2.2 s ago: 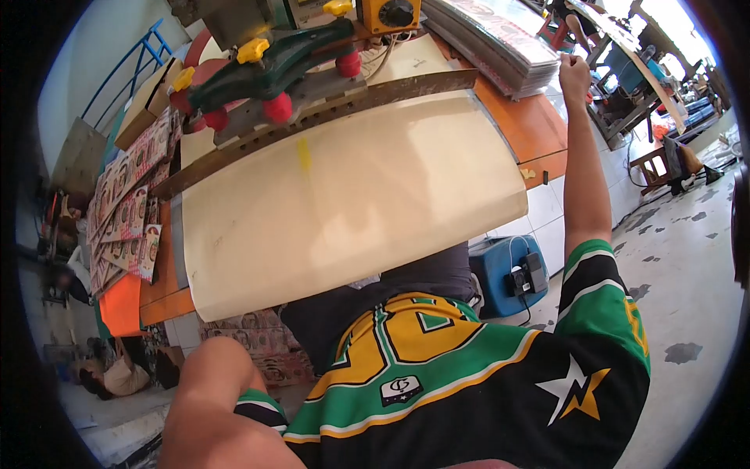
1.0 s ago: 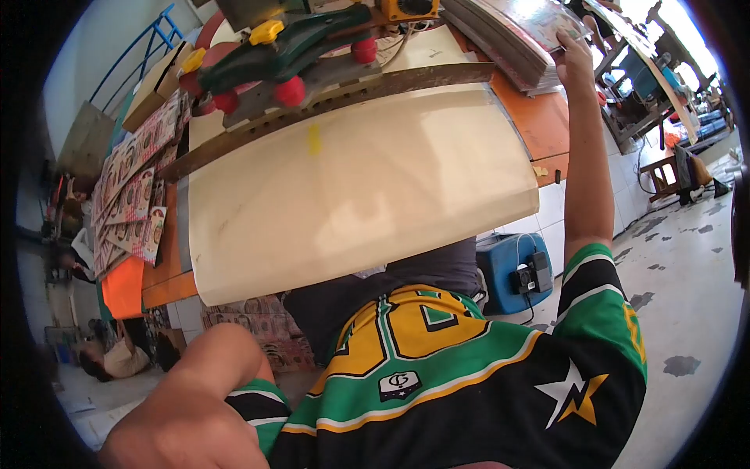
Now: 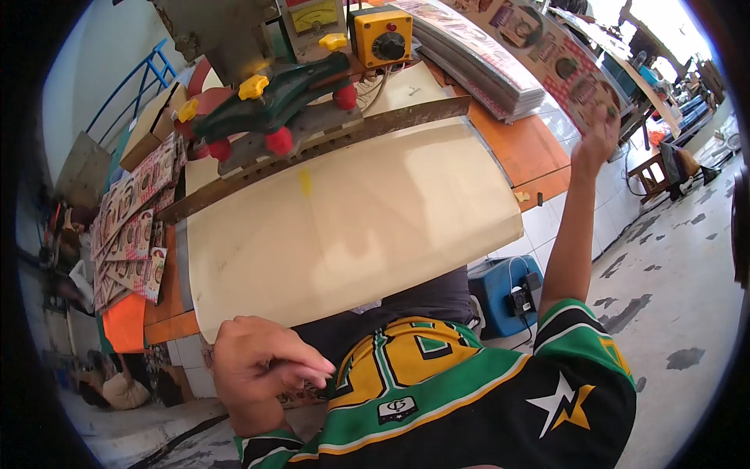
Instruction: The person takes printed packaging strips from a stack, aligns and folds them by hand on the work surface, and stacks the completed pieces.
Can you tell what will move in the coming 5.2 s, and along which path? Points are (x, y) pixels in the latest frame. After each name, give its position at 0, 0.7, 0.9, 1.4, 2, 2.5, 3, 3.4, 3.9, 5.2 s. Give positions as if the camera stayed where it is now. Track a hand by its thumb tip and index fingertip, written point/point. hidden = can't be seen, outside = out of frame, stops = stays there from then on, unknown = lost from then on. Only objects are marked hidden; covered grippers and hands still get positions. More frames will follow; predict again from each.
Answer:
pink printed packaging strip: (527, 35) (475, 87) (388, 196) (342, 211) (337, 215) (350, 242) (356, 242) (357, 248) (348, 213) (330, 184)
left hand: (317, 386)/(323, 353) (222, 308)/(227, 248) (198, 306)/(195, 243) (176, 283)/(176, 274) (159, 281)/(160, 278) (164, 280)/(170, 281) (168, 276)/(181, 275) (177, 276)/(186, 280) (161, 276)/(168, 265) (201, 234)/(202, 227)
right hand: (600, 106)/(604, 96) (599, 183)/(595, 164) (576, 165)/(566, 143) (489, 151)/(479, 137) (488, 149)/(478, 138) (495, 153)/(478, 143) (489, 151)/(471, 148) (485, 154)/(470, 160) (494, 154)/(486, 161) (443, 141)/(442, 135)

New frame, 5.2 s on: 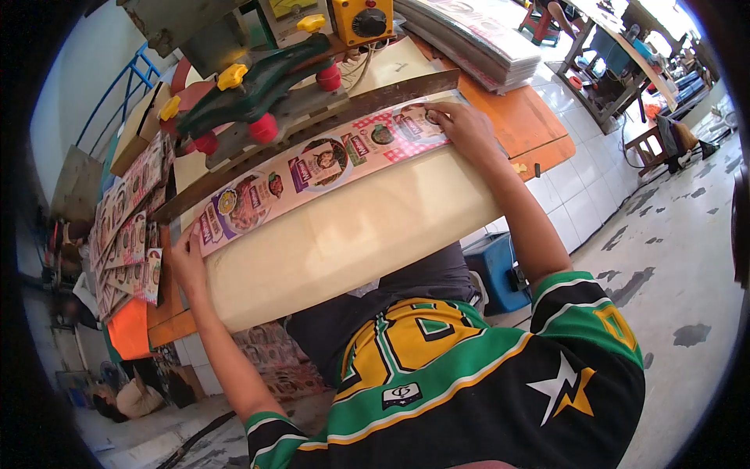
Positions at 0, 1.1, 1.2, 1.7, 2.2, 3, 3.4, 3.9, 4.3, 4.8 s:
pink printed packaging strip: (320, 166) (304, 174) (306, 171) (316, 166) stops
left hand: (193, 229)/(194, 222) (193, 227)/(193, 223) (193, 227)/(193, 223) (193, 226)/(193, 222) (193, 227)/(193, 222) (192, 228)/(194, 222) (195, 239)/(195, 230) (204, 258)/(199, 243) stops
right hand: (433, 114)/(431, 108) (432, 112)/(433, 107) (432, 114)/(433, 108) (433, 115)/(433, 109) (434, 113)/(434, 108) (433, 113)/(434, 109) (438, 116)/(435, 110) (445, 126)/(441, 119) (445, 127)/(440, 120) unknown

